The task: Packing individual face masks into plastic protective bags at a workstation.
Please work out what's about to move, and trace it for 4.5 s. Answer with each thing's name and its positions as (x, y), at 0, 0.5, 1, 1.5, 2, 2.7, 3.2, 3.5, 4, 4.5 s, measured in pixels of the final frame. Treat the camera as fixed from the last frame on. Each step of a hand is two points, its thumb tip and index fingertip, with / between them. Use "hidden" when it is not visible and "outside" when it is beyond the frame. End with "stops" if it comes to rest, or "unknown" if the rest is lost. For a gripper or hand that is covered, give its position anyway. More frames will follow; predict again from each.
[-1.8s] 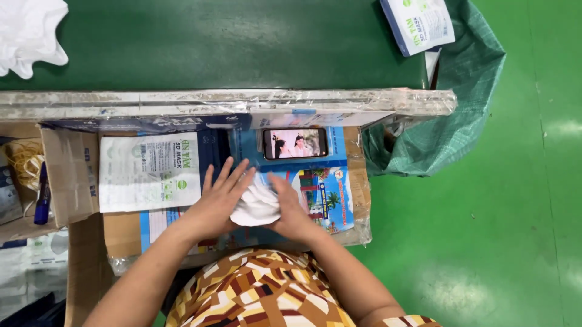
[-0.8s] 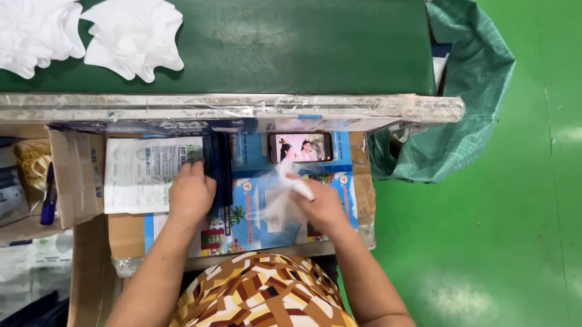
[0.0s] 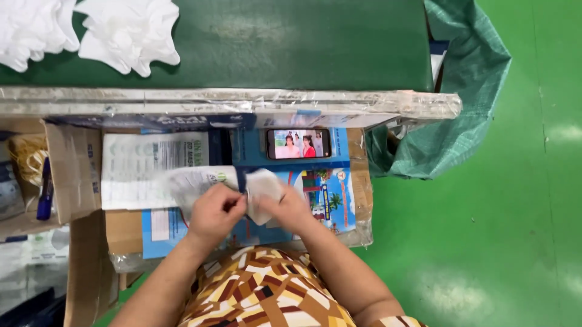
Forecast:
stack of white face masks: (262, 193) (246, 201) hidden hidden hidden hidden hidden hidden hidden hidden
stack of white face masks: (128, 34) (128, 34) (128, 34) (128, 34) (161, 29) (266, 195) (272, 209) (289, 192) (245, 204) (259, 191)
white and navy mask bag: (207, 189) (235, 226) (241, 229) (263, 166) (400, 47) stops
white and navy mask bag: (159, 165) (159, 165) (159, 165) (159, 165) (159, 165) (159, 165) (159, 165) (167, 174) (210, 169) (218, 183)
left hand: (245, 204)/(238, 205) (226, 191)/(223, 192) (238, 212)/(239, 202) (207, 160)/(200, 144) (155, 60)/(151, 38) (252, 213)/(263, 168) (243, 197)/(248, 173) (213, 174)/(208, 159) (231, 200)/(226, 196) (243, 200)/(237, 197)
right hand: (259, 201)/(257, 193) (256, 223)/(244, 213) (254, 215)/(252, 196) (298, 173)/(294, 172) (300, 184)/(294, 175) (268, 215)/(278, 178) (278, 215)/(273, 201) (294, 193)/(293, 186) (254, 213)/(255, 198) (249, 215)/(246, 202)

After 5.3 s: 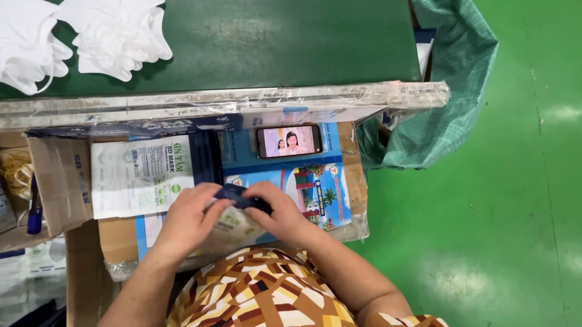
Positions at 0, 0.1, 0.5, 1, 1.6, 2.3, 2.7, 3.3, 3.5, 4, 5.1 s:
stack of white face masks: (116, 36) (116, 36) (116, 36) (116, 36) (252, 169) (262, 198) (266, 209) (273, 188) (249, 206) (256, 191) hidden
white and navy mask bag: (230, 221) (232, 230) (233, 232) (372, 24) stops
white and navy mask bag: (151, 174) (151, 174) (151, 174) (151, 174) (151, 174) (151, 174) (151, 174) (153, 177) (143, 174) (181, 194) (232, 229)
left hand: (225, 203)/(226, 195) (231, 211)/(233, 202) (231, 214)/(232, 208) (172, 73)/(116, 16) (232, 184)/(235, 168) (252, 211)/(260, 173) (256, 213)/(264, 180) (201, 174)/(193, 165) (191, 168)/(184, 169) (237, 206)/(231, 206) (236, 212)/(232, 204)
right hand: (248, 220)/(245, 205) (250, 214)/(247, 204) (251, 217)/(256, 212) (287, 180)/(278, 170) (287, 179)/(291, 145) (258, 219)/(265, 184) (257, 222)/(259, 196) (282, 197)/(280, 185) (267, 220)/(257, 205) (251, 199)/(254, 186) (247, 214)/(246, 197)

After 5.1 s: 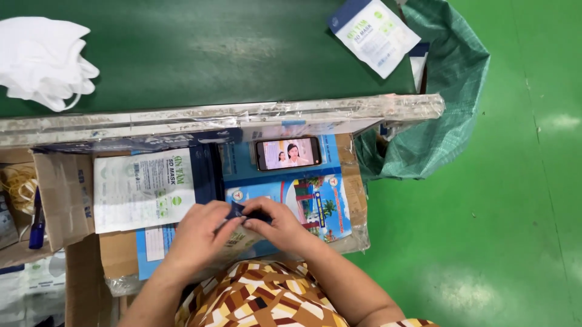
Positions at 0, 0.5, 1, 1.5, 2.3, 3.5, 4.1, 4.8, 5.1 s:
stack of white face masks: (44, 62) (44, 62) (44, 62) (154, 44) (261, 205) (346, 234) (239, 237) (253, 212) hidden
white and navy mask bag: (231, 238) (208, 264) (262, 161) (402, 27) stops
white and navy mask bag: (153, 188) (153, 188) (153, 188) (153, 188) (153, 188) (152, 188) (176, 176) (225, 235) (232, 243)
left hand: (236, 221)/(231, 214) (234, 231)/(232, 222) (191, 162)/(179, 148) (157, 62)/(153, 49) (249, 214)/(252, 184) (203, 187)/(196, 173) (207, 192)/(208, 190) (233, 202)/(229, 196) (237, 211)/(234, 208)
right hand: (246, 223)/(246, 207) (252, 227)/(251, 224) (298, 176)/(290, 176) (286, 197)/(279, 190) (258, 219)/(267, 182) (296, 224)/(284, 204) (258, 233)/(255, 203) (250, 231)/(244, 220) (257, 240)/(250, 237)

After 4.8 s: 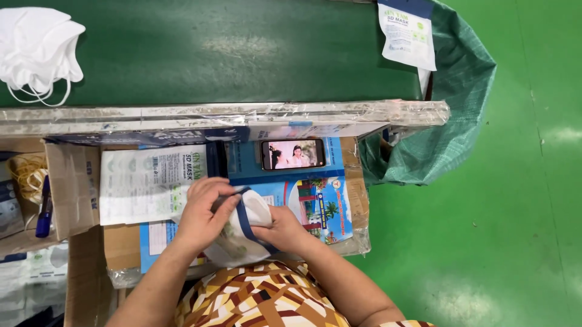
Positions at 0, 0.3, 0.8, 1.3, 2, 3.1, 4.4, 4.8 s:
stack of white face masks: (38, 49) (38, 49) (38, 49) (38, 49) (197, 94) (268, 211) (256, 199) (247, 203)
white and navy mask bag: (227, 232) (234, 241) (242, 237) (239, 223) (405, 32) stops
white and navy mask bag: (159, 183) (159, 183) (159, 183) (159, 183) (159, 183) (159, 183) (200, 189) (232, 229)
left hand: (236, 199)/(232, 194) (239, 209)/(236, 205) (243, 224)/(244, 213) (221, 200)/(222, 191) (186, 120)/(188, 102) (253, 222)/(267, 193) (243, 212)/(236, 212) (221, 198)/(217, 197)
right hand: (252, 230)/(246, 218) (258, 239)/(251, 235) (254, 222)/(253, 216) (277, 207)/(278, 206) (290, 191)/(283, 179) (263, 222)/(260, 207) (252, 215)/(249, 204) (256, 223)/(248, 209)

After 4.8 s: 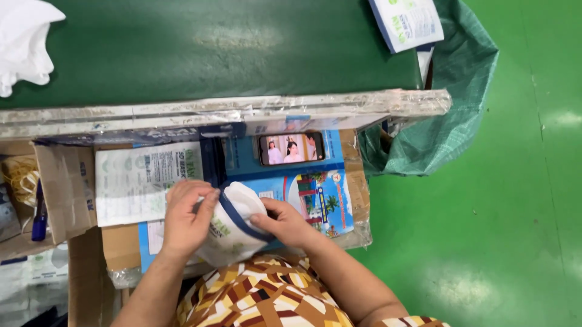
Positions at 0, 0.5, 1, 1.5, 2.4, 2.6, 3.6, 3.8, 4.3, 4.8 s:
stack of white face masks: (25, 44) (25, 44) (25, 44) (25, 44) (25, 44) (25, 44) (230, 181) (247, 187) (266, 207) (270, 221)
white and navy mask bag: (229, 232) (232, 239) (239, 232) (250, 177) (429, 66) stops
left hand: (219, 197)/(214, 196) (234, 216)/(233, 209) (234, 222)/(233, 213) (207, 201)/(202, 187) (219, 205)/(215, 175) (223, 202)/(198, 165) (202, 180)/(211, 170) (231, 197)/(218, 177) (257, 220)/(257, 176) (231, 201)/(231, 178)
right hand: (255, 221)/(247, 207) (252, 219)/(252, 208) (255, 222)/(258, 218) (298, 185)/(294, 179) (251, 210)/(251, 204) (251, 211)/(250, 205) (279, 186)/(272, 161) (260, 203)/(263, 179) (257, 222)/(259, 192) (277, 222)/(268, 212)

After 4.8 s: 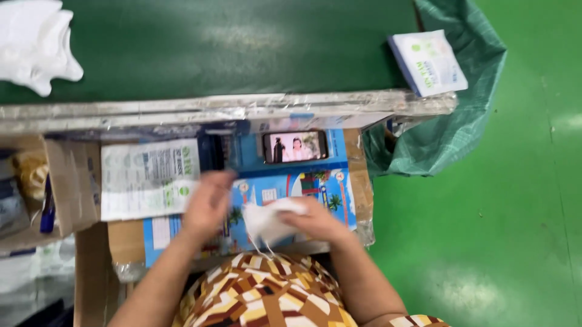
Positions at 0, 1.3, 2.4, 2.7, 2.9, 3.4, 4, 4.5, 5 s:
stack of white face masks: (271, 220) (255, 204) hidden hidden hidden hidden hidden hidden hidden
stack of white face masks: (36, 44) (36, 44) (36, 44) (36, 44) (36, 44) (36, 44) (113, 33) (223, 205) (250, 209)
white and navy mask bag: (158, 178) (207, 193) (237, 236) (236, 240) (242, 241) (246, 200) (386, 39) stops
left hand: (234, 200)/(234, 177) (235, 205)/(231, 203) (235, 222)/(235, 213) (236, 227)/(235, 217) (238, 228)/(237, 221) (208, 183)/(203, 168) (127, 63)/(122, 40) (206, 214)/(214, 200) (243, 224)/(239, 204)
right hand: (280, 221)/(270, 211) (249, 220)/(242, 210) (251, 223)/(253, 200) (248, 225)/(246, 214) (249, 224)/(248, 218) (294, 195)/(289, 194) (263, 205)/(262, 200) (263, 197)/(253, 193) (260, 215)/(264, 196)

